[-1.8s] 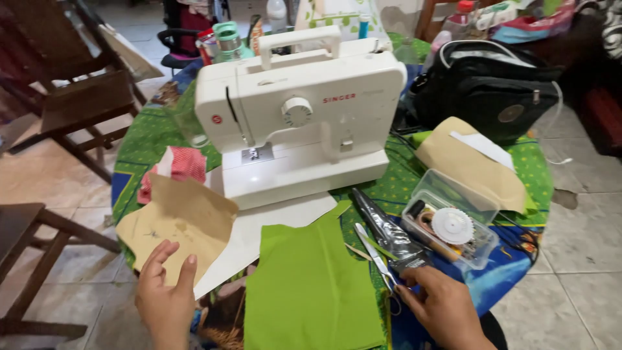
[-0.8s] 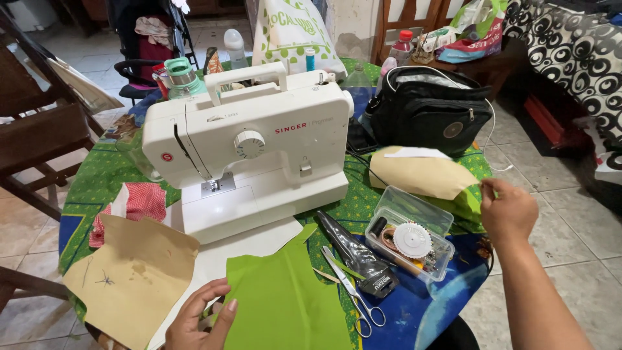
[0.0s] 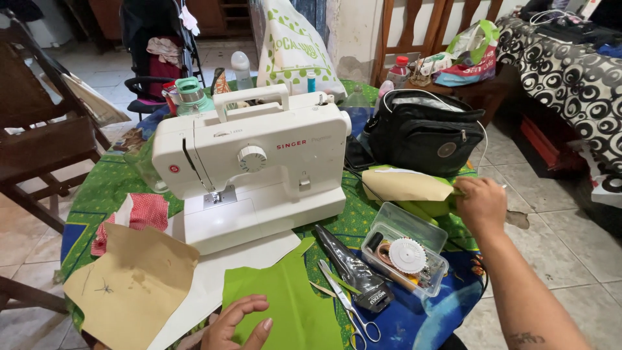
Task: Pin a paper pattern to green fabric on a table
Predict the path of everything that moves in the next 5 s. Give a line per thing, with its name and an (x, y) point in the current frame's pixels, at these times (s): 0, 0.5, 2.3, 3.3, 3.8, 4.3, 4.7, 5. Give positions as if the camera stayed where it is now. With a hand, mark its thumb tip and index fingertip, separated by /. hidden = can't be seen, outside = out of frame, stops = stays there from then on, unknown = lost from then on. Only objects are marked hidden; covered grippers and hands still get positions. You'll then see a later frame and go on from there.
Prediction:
tan paper pattern with a white strip: (408, 185) (430, 117) (266, 311) (279, 317) (287, 325) (302, 324) (321, 315) (306, 309)
large lime green fabric sheet: (428, 204) (439, 168) hidden hidden (413, 216) stops
left hand: (269, 323)/(267, 305) (291, 302)/(292, 291) (240, 345)/(231, 314) outside/(251, 342) outside/(259, 348) outside outside/(296, 347) outside
right hand: (458, 192)/(454, 185) (502, 113)/(494, 95) unknown

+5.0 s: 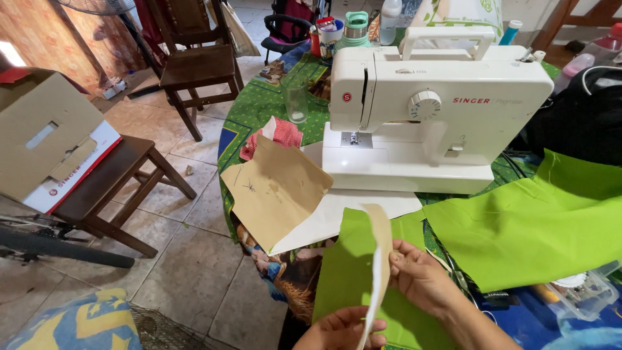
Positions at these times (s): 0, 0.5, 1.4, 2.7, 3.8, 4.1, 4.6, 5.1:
tan paper pattern with a white strip: (379, 272) (357, 277) (355, 278) (354, 277) (353, 276) (352, 275) (357, 275) (359, 272)
left hand: (361, 327)/(373, 314) (327, 308)/(326, 297) (325, 306)/(317, 299) (324, 308)/(316, 300) (324, 306)/(317, 302) (322, 307)/(316, 302) (372, 291)/(365, 244) (377, 300)/(372, 246)
right hand: (392, 257)/(381, 249) (376, 246)/(383, 243) (377, 246)/(391, 255) (376, 244)/(389, 255) (374, 242)/(390, 253) (373, 244)/(393, 253) (373, 244)/(392, 252) (375, 243)/(392, 245)

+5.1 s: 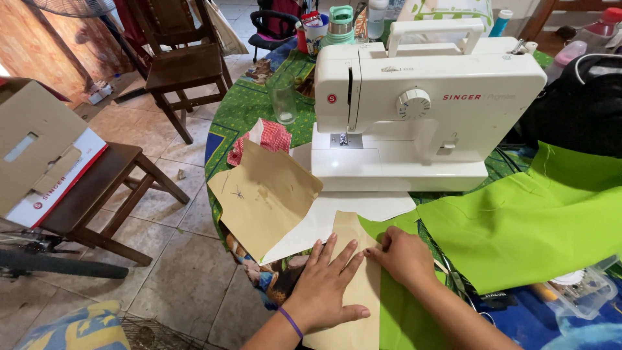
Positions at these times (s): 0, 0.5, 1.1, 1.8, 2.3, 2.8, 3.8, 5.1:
large lime green fabric sheet: (525, 222) (525, 222) (525, 222) (525, 222) (530, 218) (519, 214) (423, 258) (412, 245)
left hand: (370, 312)/(363, 254) (370, 313)/(360, 254) (372, 316)/(359, 242) (372, 314)/(380, 246) (371, 313)/(377, 243) (368, 313)/(373, 243) (435, 226)/(438, 206) (320, 258)/(328, 258)
right hand: (367, 250)/(385, 250) (365, 250)/(355, 225) (369, 249)/(359, 229) (466, 267)/(464, 249) (584, 208)/outside (605, 177)/outside (458, 254)/(457, 185) (605, 285)/(568, 271)

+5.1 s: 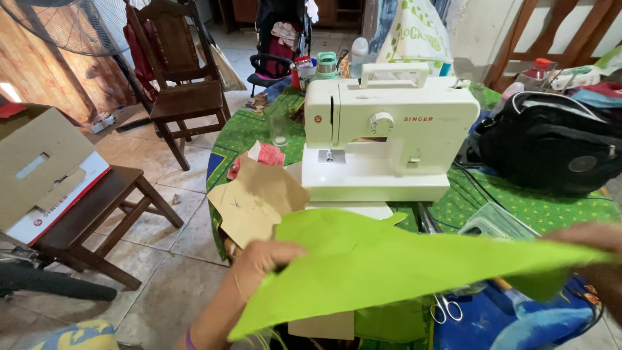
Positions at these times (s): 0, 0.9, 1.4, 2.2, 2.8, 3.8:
tan paper pattern with a white strip: (321, 325) hidden hidden hidden (335, 317) (233, 341)
large lime green fabric sheet: (389, 262) (378, 285) (379, 281) (387, 290) (393, 278) (382, 292)
left hand: (301, 268)/(308, 268) (297, 331)/(299, 327) (309, 325)/(311, 323) (318, 324)/(316, 307) (306, 320)/(308, 323) (181, 296)/(187, 288)
right hand: (540, 285)/(514, 276) (481, 336)/(479, 349) (468, 294)/(465, 302) outside/(372, 346) (434, 278)/(413, 265) (394, 251)/(394, 233)

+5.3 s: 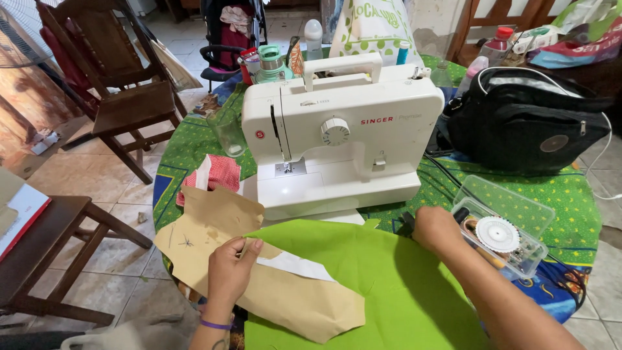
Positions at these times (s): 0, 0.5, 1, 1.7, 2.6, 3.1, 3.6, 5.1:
tan paper pattern with a white strip: (292, 294) (290, 285) (301, 294) (290, 276) (298, 330) outside hidden outside
large lime green fabric sheet: (364, 287) (367, 292) (360, 288) (366, 286) (347, 283) (341, 273) (338, 269) (334, 272)
left hand: (259, 241)/(240, 265) (253, 239)/(232, 261) (265, 245)/(263, 261) (249, 236)/(246, 253) unknown
right hand: (421, 232)/(423, 234) (412, 228)/(411, 233) (386, 272)/(384, 251) (425, 203)/(423, 202) (457, 334)/(465, 318) (434, 306)/(444, 287) (441, 272)/(443, 259) (433, 286)/(440, 283)

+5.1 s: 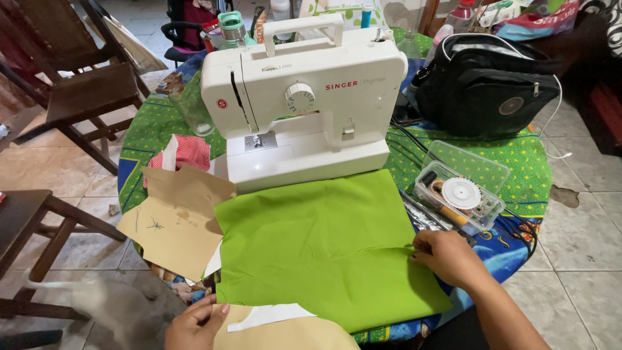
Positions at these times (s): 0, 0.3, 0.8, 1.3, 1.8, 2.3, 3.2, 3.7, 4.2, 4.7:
tan paper pattern with a white strip: (282, 332) (284, 330) (280, 326) (298, 312) (376, 285) (388, 294) (364, 284) (361, 287) (363, 289) (370, 284)
left hand: (227, 306)/(230, 305) (227, 300)/(227, 300) (224, 286)/(225, 289) (239, 291)/(245, 280) (300, 269)/(297, 253) (341, 288)/(327, 256) (313, 281)/(317, 268) (314, 283)/(317, 271) (317, 286)/(314, 272) (376, 307)/(372, 274)
right hand: (417, 257)/(423, 254) (414, 256)/(423, 251) (411, 246)/(422, 240) (402, 321)/(386, 304) (438, 279)/(438, 254) (347, 328)/(343, 315) (398, 319)/(393, 282) (393, 309)/(385, 269) (382, 318)/(381, 269) (382, 316)/(379, 269)

